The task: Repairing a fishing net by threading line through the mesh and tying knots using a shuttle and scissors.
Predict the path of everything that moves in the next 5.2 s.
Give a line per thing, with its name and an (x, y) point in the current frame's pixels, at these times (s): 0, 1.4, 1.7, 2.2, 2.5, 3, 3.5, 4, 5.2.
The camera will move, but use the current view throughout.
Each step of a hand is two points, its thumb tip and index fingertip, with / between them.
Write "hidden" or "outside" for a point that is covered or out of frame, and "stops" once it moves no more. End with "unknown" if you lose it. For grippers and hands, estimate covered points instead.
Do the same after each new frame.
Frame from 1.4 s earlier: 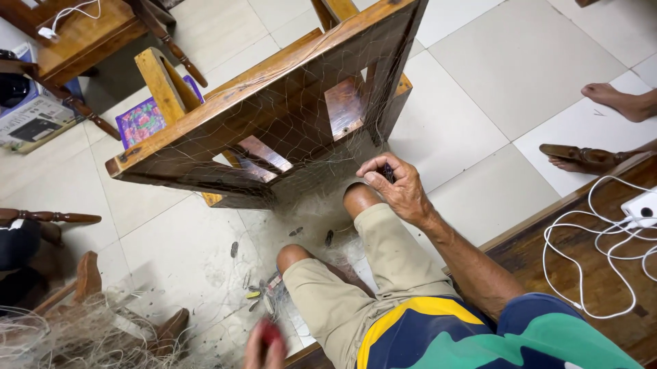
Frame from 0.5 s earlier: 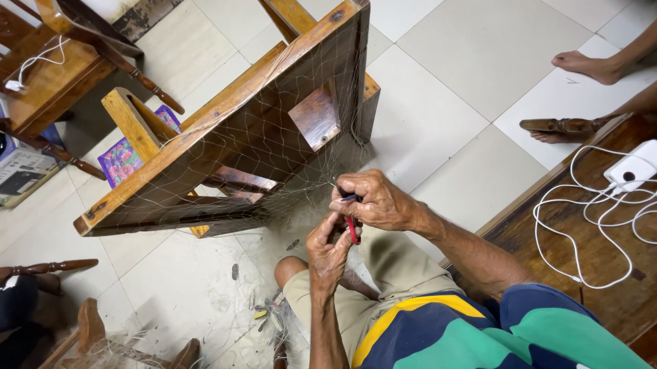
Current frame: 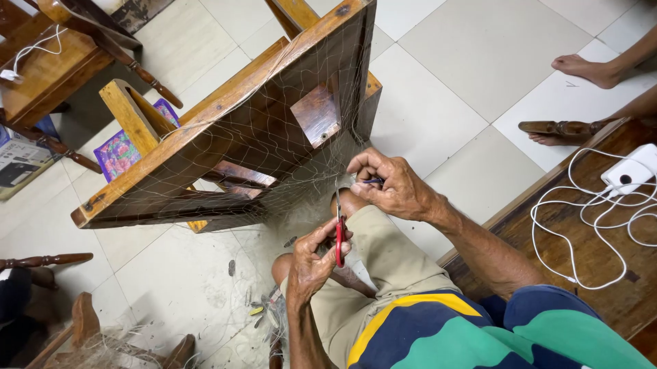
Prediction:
red-handled scissors: (339, 230) (342, 207) (343, 207) (344, 207) (331, 256) outside outside (277, 301) (301, 221)
dark blue netting shuttle: (371, 181) (381, 184) (382, 184) (381, 186) (388, 184) (350, 211) (340, 210) (311, 168) (328, 187)
translucent fishing net: (282, 174) (284, 170) (285, 169) (290, 173) (292, 174) (278, 201) (277, 212) (267, 179) (274, 172)
left hand: (351, 245)/(342, 218) (341, 229)/(341, 201) (341, 229)/(343, 199) (342, 227)/(345, 201) (328, 271)/(327, 245) outside outside (292, 315)/(282, 293) (303, 243)/(299, 220)
right hand: (352, 185)/(350, 173) (357, 178)/(356, 180) (357, 177)/(357, 180) (360, 179)/(358, 182) (366, 184)/(366, 178) (347, 215)/(343, 218) (335, 214)/(327, 214) (288, 175)/(292, 164) (311, 186)/(313, 185)

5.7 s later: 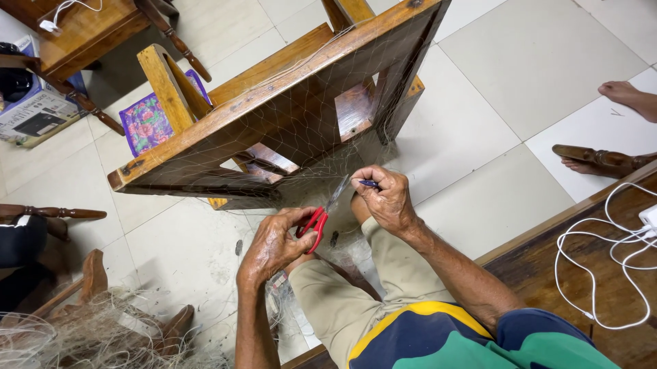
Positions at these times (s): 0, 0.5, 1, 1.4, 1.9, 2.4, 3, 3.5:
red-handled scissors: (322, 214) (326, 213) (328, 210) (320, 232) outside outside outside outside
dark blue netting shuttle: (369, 183) (371, 184) (369, 187) (383, 186) (353, 260) (346, 255) (343, 263) (337, 293)
translucent fishing net: (308, 159) (308, 158) (308, 157) (318, 171) (298, 195) (288, 221) (291, 213) (294, 214)
left hand: (318, 235)/(317, 208) (320, 235)/(321, 208) (321, 230)/(323, 206) (314, 258)/(316, 235) outside outside outside (322, 324)/(316, 297)
right hand: (352, 178)/(352, 179) (353, 179)/(353, 181) (353, 181)/(357, 182) (365, 183)/(364, 182) (344, 267)/(344, 255) (343, 259)/(341, 265) (341, 269)/(332, 267) (335, 304)/(319, 295)

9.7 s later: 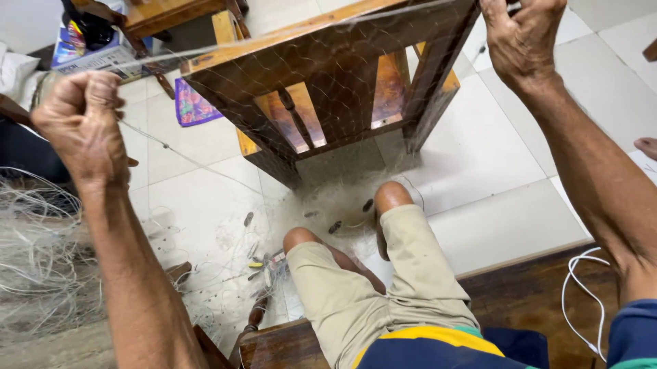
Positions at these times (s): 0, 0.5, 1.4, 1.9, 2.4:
translucent fishing net: (323, 128) (330, 128) (344, 142) (364, 153) (350, 206)
left hand: (103, 68)/(111, 77) (102, 107)/(113, 116) (82, 181)/(89, 179) (219, 261)/(226, 261) (342, 193)/(339, 174)
right hand: outside/(504, 21) (455, 18)/(457, 34) (455, 22)/(441, 24) (396, 90)/(403, 96) (349, 169)/(329, 157)

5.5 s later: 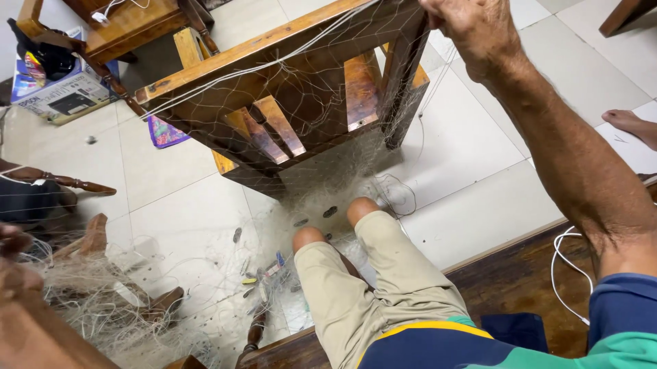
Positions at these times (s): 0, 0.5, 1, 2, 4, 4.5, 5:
translucent fishing net: (303, 133) (351, 138) (358, 149) (313, 161) (308, 169) (298, 149) (304, 131)
left hand: outside/(9, 219) (237, 301)/(247, 303) (336, 201)/(313, 172) (184, 194)/(195, 201) unknown
right hand: (426, 6)/(457, 17) outside/(430, 21) outside/(432, 15) (400, 13)/(411, 31) (381, 103)/(390, 105) (411, 43)/(412, 48) unknown

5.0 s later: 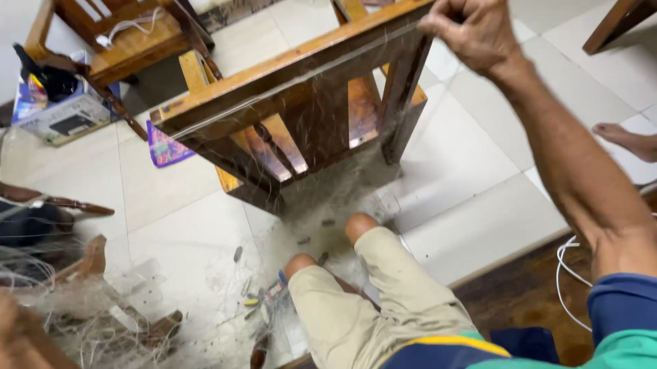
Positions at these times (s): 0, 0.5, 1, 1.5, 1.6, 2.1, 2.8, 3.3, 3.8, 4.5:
translucent fishing net: (311, 147) (315, 130) (308, 116) (308, 118) (306, 110) (320, 104) (314, 105) (311, 111) (316, 104) (314, 111)

